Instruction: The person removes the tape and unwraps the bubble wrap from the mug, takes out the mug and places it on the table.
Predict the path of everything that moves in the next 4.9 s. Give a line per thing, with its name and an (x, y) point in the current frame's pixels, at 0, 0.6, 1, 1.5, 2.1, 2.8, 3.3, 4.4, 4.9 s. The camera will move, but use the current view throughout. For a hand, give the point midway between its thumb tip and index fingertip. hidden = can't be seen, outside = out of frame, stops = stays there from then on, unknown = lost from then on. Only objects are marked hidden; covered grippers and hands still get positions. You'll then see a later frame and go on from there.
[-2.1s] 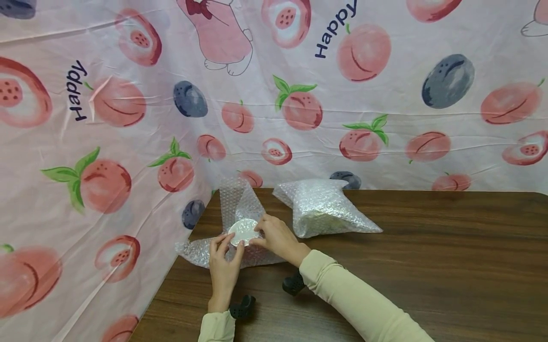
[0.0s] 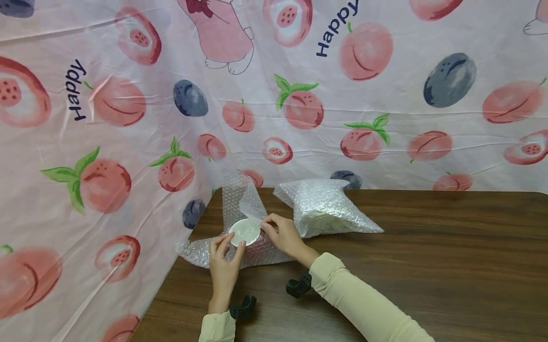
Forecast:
right hand: (253, 224) (263, 214) (268, 211) (271, 208) (276, 206) (278, 206) (278, 207) (250, 223) (245, 224)

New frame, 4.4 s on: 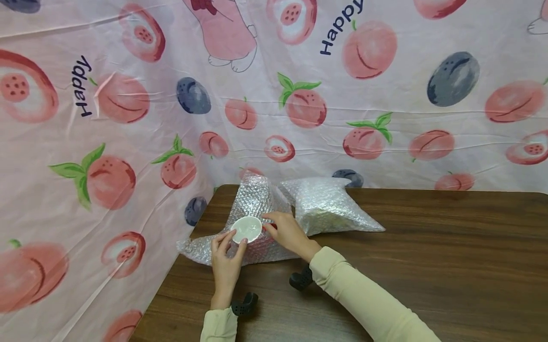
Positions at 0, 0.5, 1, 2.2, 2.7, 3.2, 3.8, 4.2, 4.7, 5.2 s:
clear bubble wrap sheet: (247, 234) (246, 234) (247, 233) (245, 234) (246, 234) (245, 234) (244, 237) (243, 237) (242, 241) (240, 246)
left hand: (232, 235) (232, 235) (233, 234) (224, 225) (224, 227) (223, 227) (212, 234) (212, 235) (211, 244) (211, 258)

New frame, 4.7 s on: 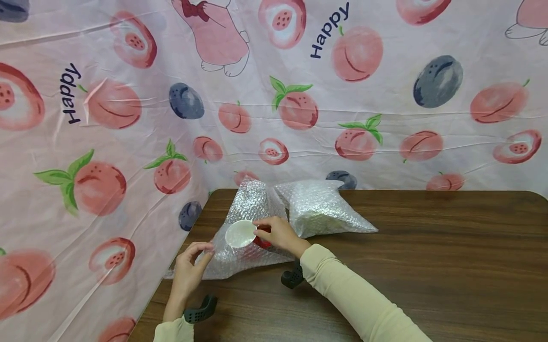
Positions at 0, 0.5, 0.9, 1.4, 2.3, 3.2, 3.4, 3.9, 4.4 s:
clear bubble wrap sheet: (236, 245) (235, 250) (234, 254) (234, 257) (234, 260) stops
left hand: (205, 250) (205, 263) (209, 277) (215, 300) (218, 327) (218, 331) (219, 325) (222, 284) (229, 271)

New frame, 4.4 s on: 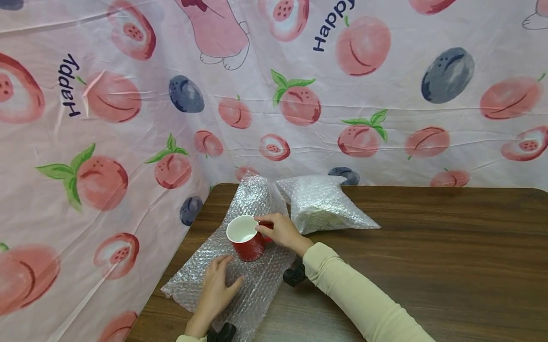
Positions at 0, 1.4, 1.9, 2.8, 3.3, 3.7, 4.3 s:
red mug with white interior: (246, 237) (245, 237) (245, 237) (248, 238) (248, 239) (251, 240) (261, 248)
right hand: (246, 223) (254, 219) (258, 225) (257, 237) (258, 240) (260, 242) (272, 249)

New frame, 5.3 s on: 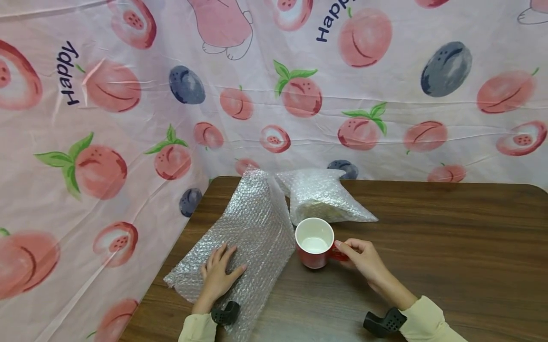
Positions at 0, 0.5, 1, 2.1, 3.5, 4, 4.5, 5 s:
red mug with white interior: (314, 243) (342, 241) (364, 241) (392, 239) (398, 233) stops
right hand: (327, 249) (355, 248) (373, 248) (403, 247) (428, 209) (353, 173) (329, 184) (328, 184)

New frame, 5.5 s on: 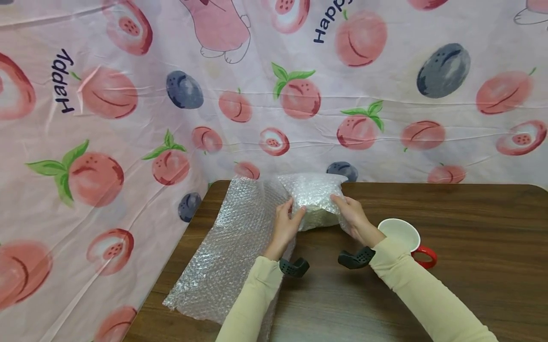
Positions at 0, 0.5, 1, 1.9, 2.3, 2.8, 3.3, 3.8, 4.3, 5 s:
pale bubble-wrapped bundle: (318, 201) (319, 201) (320, 192) (269, 195) (251, 215) (250, 218) stops
left hand: (289, 202) (291, 201) (289, 194) (242, 207) (222, 227) stops
right hand: (326, 195) (327, 198) (329, 187) (283, 190) (264, 206) (260, 207) (263, 210) (257, 199) (238, 227) (237, 234)

